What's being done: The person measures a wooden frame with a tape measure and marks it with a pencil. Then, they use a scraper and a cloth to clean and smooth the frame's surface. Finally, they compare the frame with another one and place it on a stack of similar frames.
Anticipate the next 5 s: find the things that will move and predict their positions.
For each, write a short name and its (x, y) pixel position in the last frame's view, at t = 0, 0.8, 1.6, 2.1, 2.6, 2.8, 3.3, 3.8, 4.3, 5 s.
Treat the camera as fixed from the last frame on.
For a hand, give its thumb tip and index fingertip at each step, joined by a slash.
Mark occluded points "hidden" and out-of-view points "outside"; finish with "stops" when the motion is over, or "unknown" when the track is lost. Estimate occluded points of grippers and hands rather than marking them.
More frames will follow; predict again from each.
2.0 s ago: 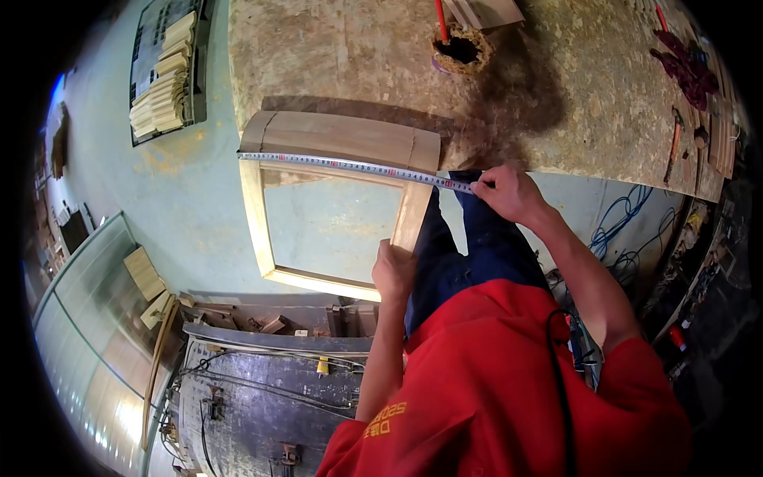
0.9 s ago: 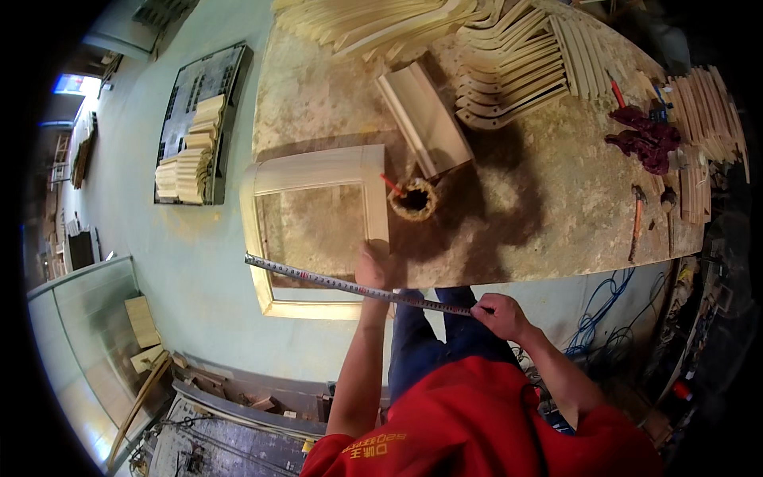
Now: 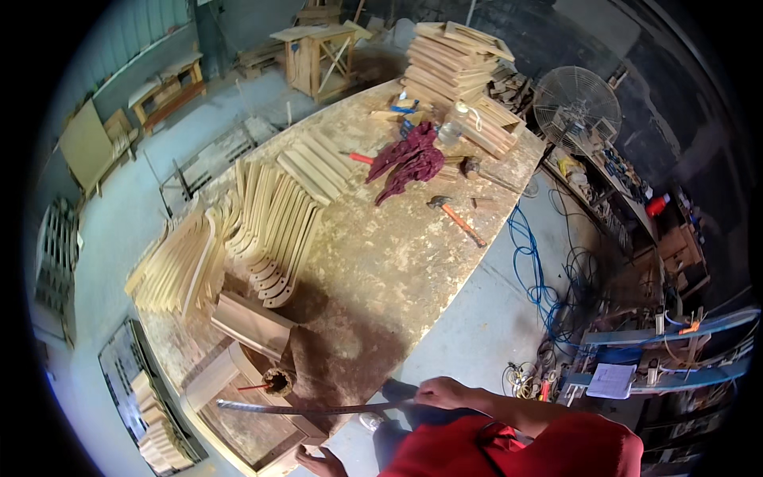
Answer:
yellow tape measure: (427, 398) (560, 282) (571, 190) (557, 122) (550, 118) (549, 107) (548, 105) (553, 113) (558, 148) (558, 146)
narrow-railed wooden frame: (475, 39) (475, 39) (478, 43) (491, 73) (487, 102) (506, 118) (513, 161) (506, 163) (491, 140) (489, 141)
left hand: (318, 445)/(303, 444) (490, 223)/(489, 224) (483, 48)/(482, 52) (502, 101)/(504, 106) (505, 144)/(504, 149) (509, 158)/(513, 165) (519, 206)/(524, 210) (522, 210)/(526, 215) (516, 193)/(516, 193) (512, 186)/(518, 188)
right hand: (417, 400)/(419, 398) (557, 271)/(553, 277) (566, 182)/(565, 187) (555, 121)/(556, 124) (548, 119)/(548, 120) (548, 108)/(550, 109) (547, 107)/(547, 106) (552, 113)/(553, 115) (555, 146)/(558, 151) (556, 143)/(559, 149)

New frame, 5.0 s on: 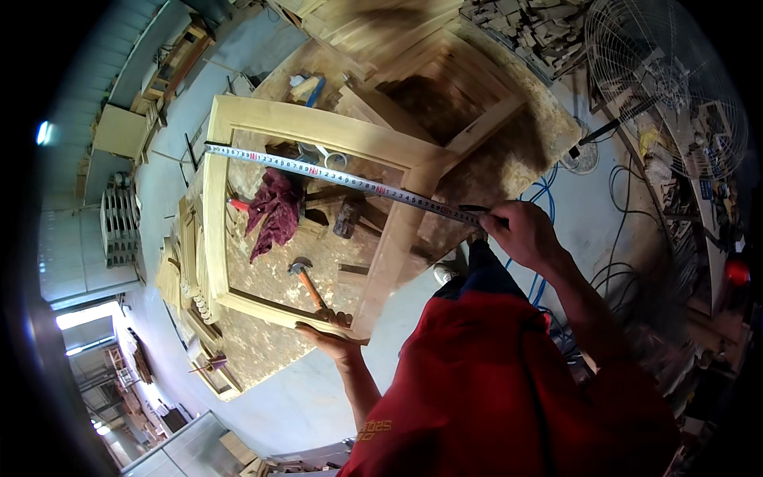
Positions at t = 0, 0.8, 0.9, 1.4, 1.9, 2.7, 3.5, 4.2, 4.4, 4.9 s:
wooden frame with wide curved rail: (217, 377) (217, 377) (217, 377) (217, 377) (217, 377) (217, 377) (217, 377) (217, 377) (217, 377) (222, 359)
yellow tape measure: (495, 222) (504, 218) (511, 210) (553, 163) (561, 161) (394, 352) (257, 311) (237, 326) stops
narrow-railed wooden frame: (316, 217) (316, 212) (306, 195) outside outside hidden hidden hidden hidden hidden
left hand: (293, 327)/(322, 319) (294, 325)/(323, 318) (283, 314)/(313, 305) outside outside/(246, 3) outside (216, 452)/(216, 449) (239, 418)/(240, 420) (238, 415)/(241, 416) (217, 378)/(215, 378)
right hand: (485, 219)/(499, 227) (491, 215)/(502, 223) (495, 206)/(502, 214) (548, 148)/(542, 160) (552, 150)/(548, 161) (374, 344)/(384, 348) (265, 314)/(254, 305) (229, 355)/(224, 337) (226, 351)/(223, 336) (242, 373)/(238, 357)

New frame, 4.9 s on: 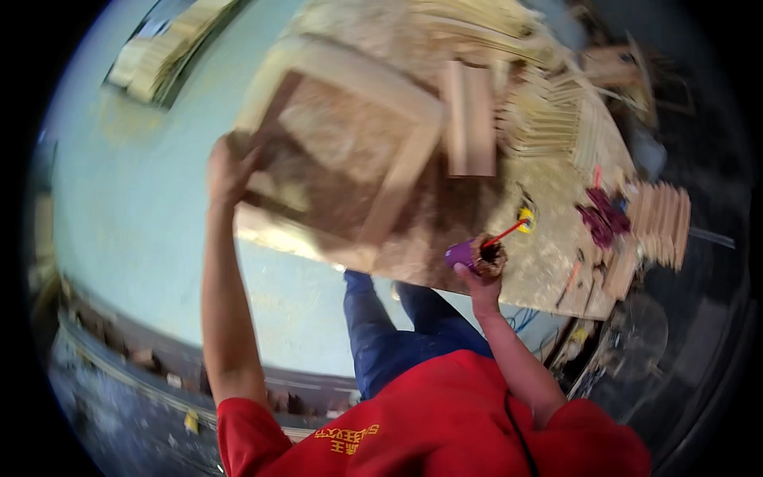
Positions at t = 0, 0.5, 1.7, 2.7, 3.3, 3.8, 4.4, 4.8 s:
wooden frame with wide curved rail: (334, 153) (322, 262) (457, 283) (511, 267) (492, 265) (491, 266) (496, 271) (500, 276)
yellow tape measure: (526, 219) (526, 219) (572, 241) (589, 282) (587, 261) (588, 260) (599, 253) (600, 251)
purple glue cup with red brush: (477, 256) (567, 247) (586, 207) stops
left hand: (253, 156)/(234, 147) (260, 321)/(248, 313) (417, 329)/(400, 318) (493, 264)/(485, 268) (465, 225)/(458, 224) (464, 229)/(456, 223) (464, 234)/(463, 249) (475, 245)/(474, 264)
right hand: (457, 267)/(482, 244) (550, 243)/(564, 238) (557, 242)/(558, 233) (572, 282)/(570, 280) (575, 259)/(573, 259) (577, 258)/(574, 259) (588, 251)/(587, 252) (588, 250)/(587, 250)

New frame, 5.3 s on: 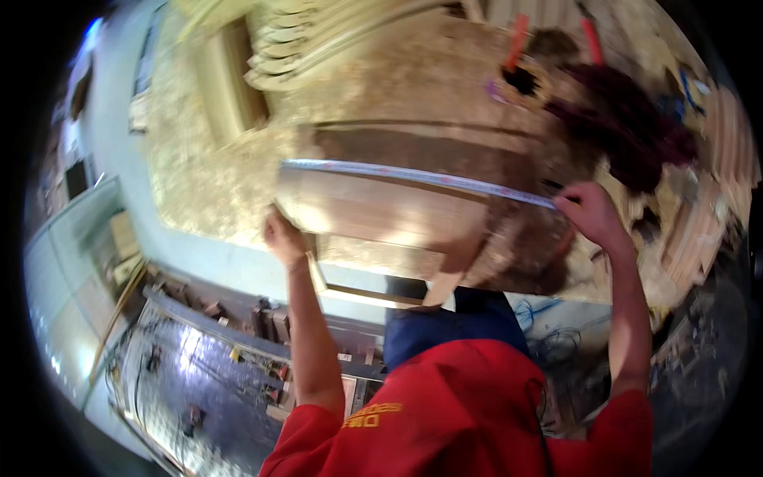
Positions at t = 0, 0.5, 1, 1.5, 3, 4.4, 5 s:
wooden frame with wide curved rail: (379, 233) (375, 234) (372, 234) (374, 235) (378, 194) stops
yellow tape measure: (569, 204) (561, 209) (558, 206) (558, 207) (504, 286) (501, 284) (595, 267)
left hand: (266, 209)/(286, 213) (260, 207)/(280, 209) (261, 211)/(278, 213) (260, 209)/(278, 212) (312, 272)/(303, 260) (311, 271)/(300, 257) (305, 273)/(289, 263)
right hand: (560, 203)/(564, 204) (551, 208)/(552, 207) (549, 207)/(550, 205) (548, 206)/(551, 205) (498, 282)/(502, 279) (493, 279)/(497, 276) (588, 254)/(593, 252)

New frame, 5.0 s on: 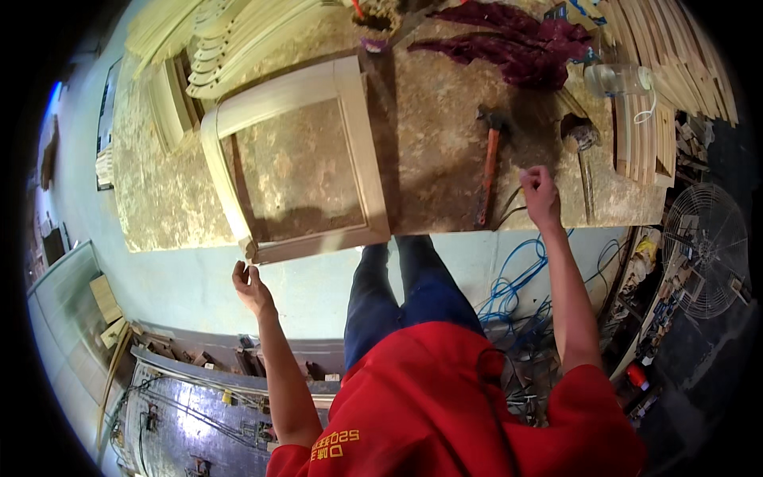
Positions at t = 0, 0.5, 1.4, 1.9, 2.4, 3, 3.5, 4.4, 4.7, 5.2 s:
wooden frame with wide curved rail: (298, 165) (295, 170) (297, 186) (290, 190) (296, 186) (296, 189) (290, 192) (288, 192) (290, 188) (294, 182)
yellow tape measure: (533, 181) (550, 160) stops
maroon cloth: (513, 43) (513, 43) (544, 57) (537, 37) (538, 42) (538, 47) (525, 43) stops
metal scraper: hidden hidden hidden hidden hidden hidden (524, 122) (351, 122) (330, 118) (225, 133)
left hand: (252, 266)/(239, 261) (253, 220)/(237, 223) (256, 247)/(234, 238) (248, 242)/(228, 232) (242, 237)/(221, 228) (244, 236)/(226, 228) (245, 243)/(224, 234) (237, 191)/(218, 188) (245, 188)/(227, 189) (247, 187)/(229, 184)
right hand: (521, 173)/(528, 172) (495, 149)/(500, 136) (560, 149)/(562, 151) (566, 63)/(580, 58) (561, 88)/(565, 67) (563, 137)/(567, 123) (531, 148)/(547, 121) (367, 122)/(361, 115) (341, 121)/(328, 112) (251, 136)/(240, 128)

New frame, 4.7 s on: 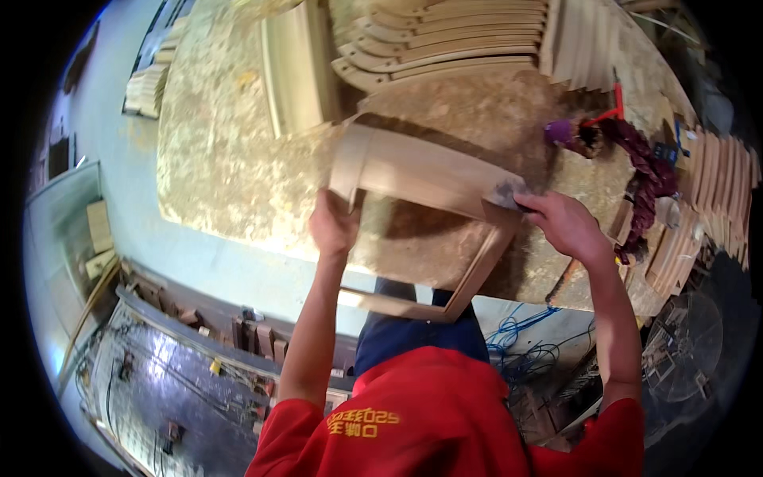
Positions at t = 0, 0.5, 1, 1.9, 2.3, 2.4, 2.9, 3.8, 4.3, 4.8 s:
maroon cloth: (644, 181) (644, 181) (644, 181) (647, 171) (581, 330) (538, 354) (358, 423) (348, 388) (357, 374) (360, 374)
metal scraper: (510, 197) (387, 150) (389, 136) (574, 268) (621, 316) (584, 334) (386, 436) (301, 388) (294, 387) (295, 403)
left hand: (361, 203)/(338, 196) (367, 205)/(344, 194) (367, 203)/(347, 190) (406, 279)/(389, 266) (584, 358)/(575, 312) (531, 369)/(520, 334) (360, 434)/(349, 427) (349, 396)/(351, 389) (348, 386)/(354, 377) (355, 384)/(360, 376)
right hand: (522, 208)/(508, 187) (430, 178)/(411, 156) (427, 146)/(409, 134) (645, 202)/(650, 201) (591, 358)/(591, 331) (564, 372)/(558, 349) (386, 438)/(397, 438) (302, 382)/(299, 384) (293, 382)/(293, 382) (295, 397)/(293, 401)

